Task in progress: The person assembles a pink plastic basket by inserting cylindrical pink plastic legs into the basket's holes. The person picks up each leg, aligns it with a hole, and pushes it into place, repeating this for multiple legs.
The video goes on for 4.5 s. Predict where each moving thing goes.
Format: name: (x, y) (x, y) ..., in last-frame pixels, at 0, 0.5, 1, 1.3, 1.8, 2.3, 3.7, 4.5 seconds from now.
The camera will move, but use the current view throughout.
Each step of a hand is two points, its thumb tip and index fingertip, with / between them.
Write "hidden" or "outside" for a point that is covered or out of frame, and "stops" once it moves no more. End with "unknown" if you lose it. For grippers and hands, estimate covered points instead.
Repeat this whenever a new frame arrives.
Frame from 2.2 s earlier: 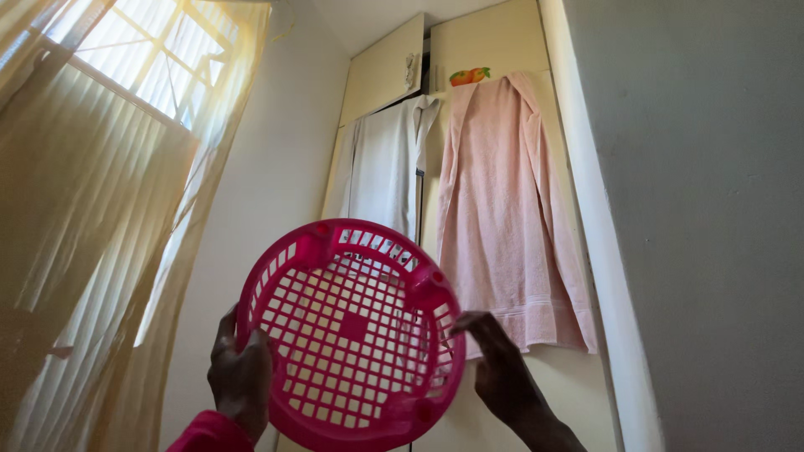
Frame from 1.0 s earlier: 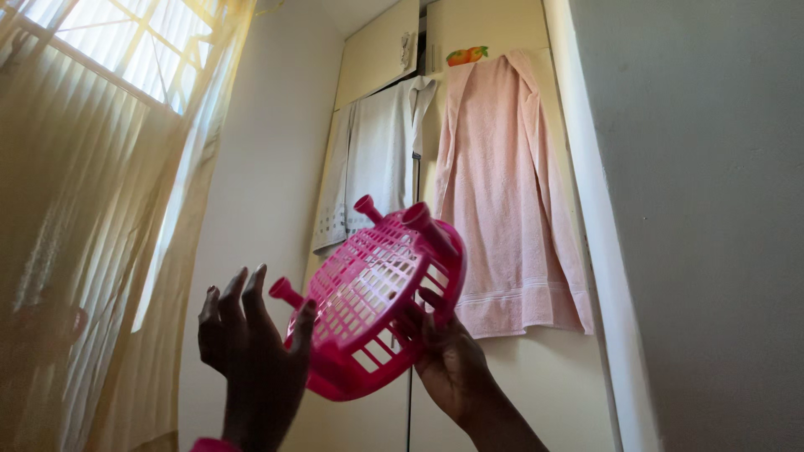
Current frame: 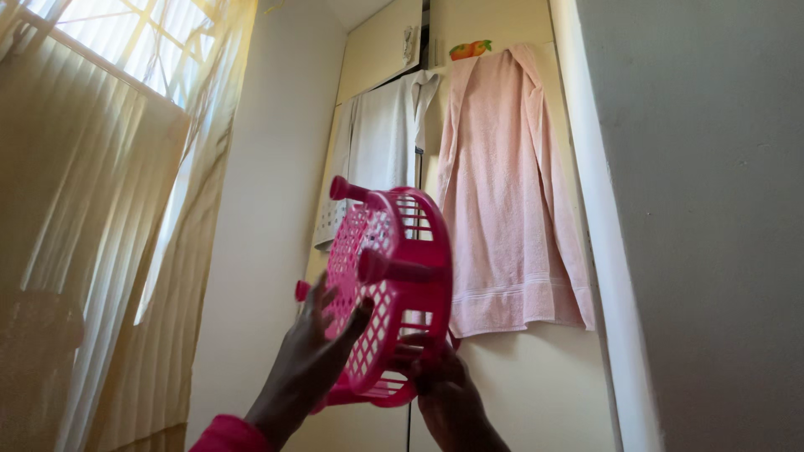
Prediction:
round pink plastic basket: (383, 296) (365, 287) (350, 317) (338, 356) (330, 374) (332, 363) (367, 329) outside
left hand: (367, 303)/(322, 273) (344, 272)/(319, 253) (262, 297)/(242, 276) (238, 338)/(235, 311) (218, 364)/(225, 333) (281, 359)/(241, 283) (286, 365)/(265, 354) outside
right hand: (416, 382)/(408, 339) (390, 408)/(379, 378) outside/(355, 427) (380, 344)/(398, 301) (410, 309)/(419, 292) (403, 310)/(401, 280) (460, 359)/(456, 363) outside

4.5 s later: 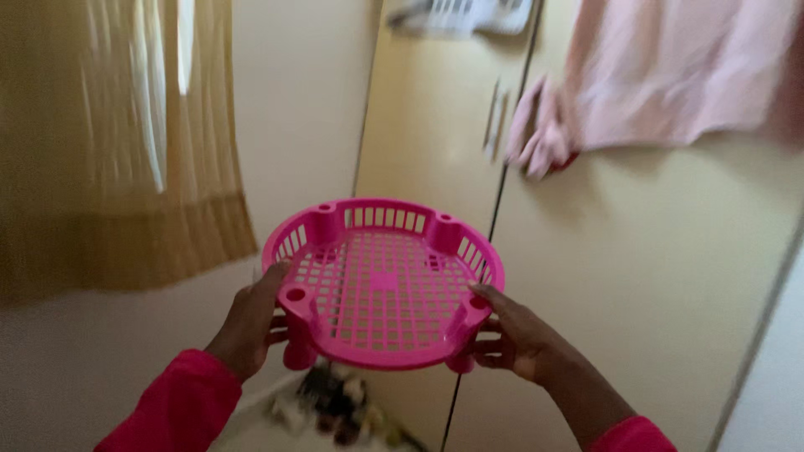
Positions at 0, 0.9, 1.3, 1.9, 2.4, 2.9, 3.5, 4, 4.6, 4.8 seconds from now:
round pink plastic basket: (383, 281) outside outside outside outside outside outside hidden hidden hidden
pink plastic tube leg: hidden outside outside outside outside outside (384, 448) (424, 191) outside outside
left hand: (283, 262)/(302, 286) outside outside outside outside outside outside (407, 178)/(420, 175) outside outside
right hand: (478, 283)/(469, 306) outside outside outside outside outside outside (523, 212)/(509, 208) outside outside

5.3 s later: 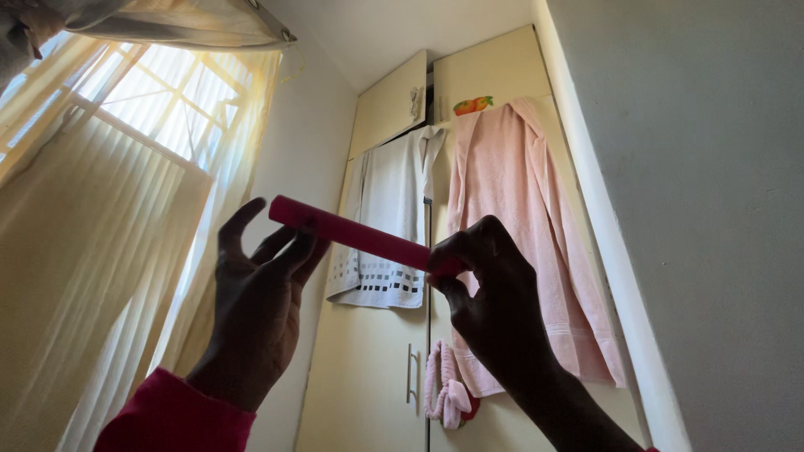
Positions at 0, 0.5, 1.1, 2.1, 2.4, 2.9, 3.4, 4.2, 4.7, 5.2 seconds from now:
pink plastic tube leg: (361, 236) (366, 234) (338, 295) (368, 314) (366, 308) (354, 360) (346, 370) outside outside outside
left hand: (307, 232)/(269, 201) (371, 246)/(374, 219) (305, 270)/(330, 274) (366, 328)/(383, 326) (369, 346)/(370, 307) (329, 385)/(330, 350) (327, 364)/(333, 349) outside/(307, 442) outside outside
right hand: (434, 278)/(438, 263) (431, 284)/(410, 294) (431, 308)/(392, 338) (394, 355)/(373, 353) (413, 319)/(421, 306) (415, 327)/(418, 316) (418, 396)/(405, 403) (393, 447)/(395, 440) outside outside

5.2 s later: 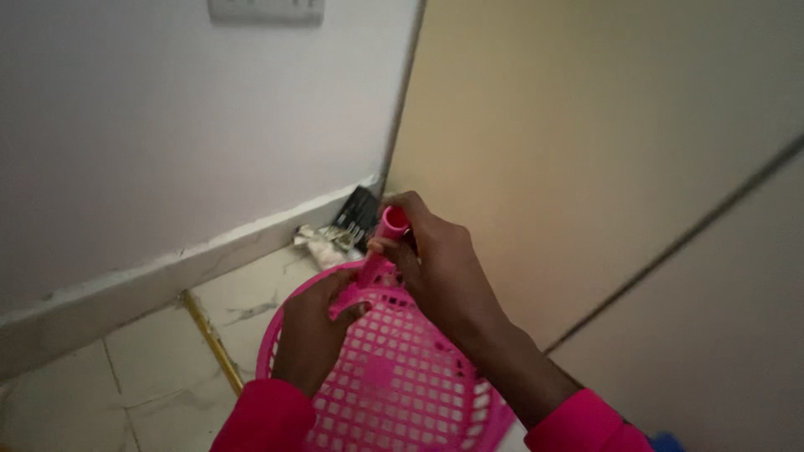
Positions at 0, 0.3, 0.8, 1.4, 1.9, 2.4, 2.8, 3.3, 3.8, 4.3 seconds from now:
round pink plastic basket: (378, 372) (378, 372) (378, 372) (378, 372) (378, 372) (378, 372) (378, 372) (378, 372) (385, 345) (632, 156)
pink plastic tube leg: (378, 252) (365, 264) (356, 258) (358, 256) (360, 256) (360, 247) (356, 247) (356, 247) (386, 186) outside
left hand: (370, 307)/(356, 271) (348, 306)/(345, 276) (340, 300)/(344, 277) (353, 297)/(345, 291) (359, 298)/(345, 291) (363, 284)/(352, 278) (360, 290)/(348, 263) (309, 347)/(273, 325) (275, 323)/(262, 288) outside
right hand: (380, 239)/(387, 215) (358, 250)/(368, 232) (359, 241)/(358, 224) (349, 245)/(362, 228) (350, 246)/(359, 224) (350, 241)/(359, 218) (377, 240)/(383, 206) (499, 369)/(516, 358) (505, 379)/(511, 365) (758, 246)/(736, 233)

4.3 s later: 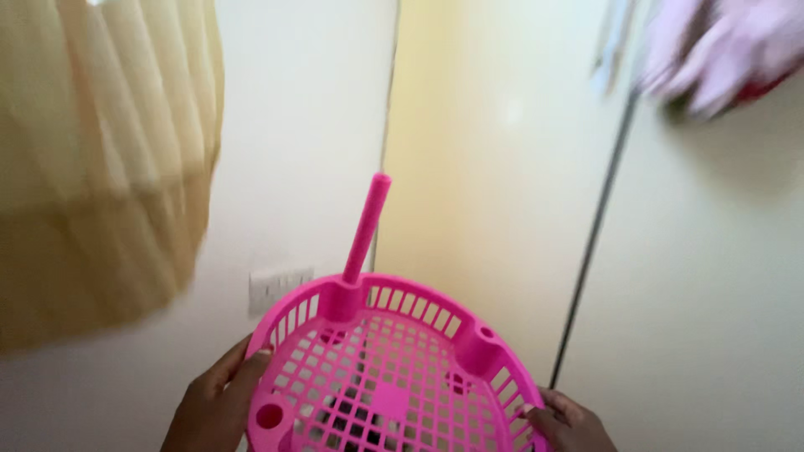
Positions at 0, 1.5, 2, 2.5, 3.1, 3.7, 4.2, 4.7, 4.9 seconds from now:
round pink plastic basket: (391, 395) (620, 199) (563, 195) (577, 262) outside outside outside outside outside
pink plastic tube leg: (366, 229) outside outside outside (344, 200) outside outside outside outside
left hand: (258, 348)/(263, 342) (221, 28)/(293, 134) outside/(162, 51) outside/(188, 111) (217, 404)/(251, 377) outside outside outside outside
right hand: (527, 406)/(528, 399) outside outside outside (622, 419)/(594, 397) outside outside outside outside

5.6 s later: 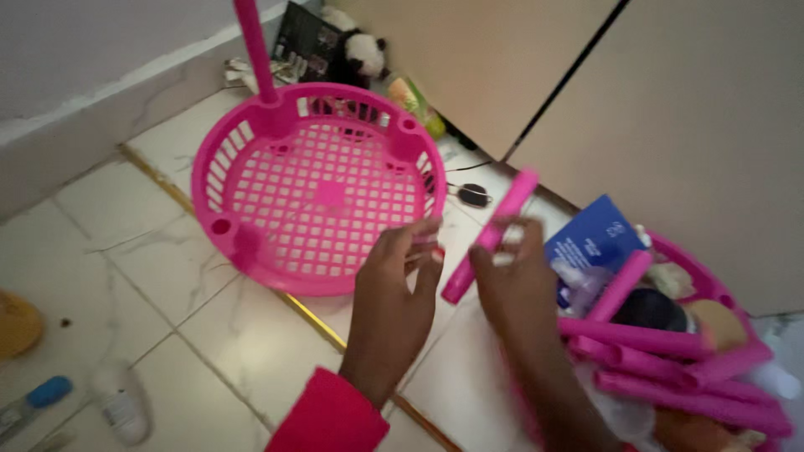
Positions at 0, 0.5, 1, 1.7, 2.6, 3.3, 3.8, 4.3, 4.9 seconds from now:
left hand: (432, 251)/(435, 218) (478, 66)/(489, 39) unknown
right hand: (477, 249)/(504, 225) (586, 83)/(532, 46) unknown

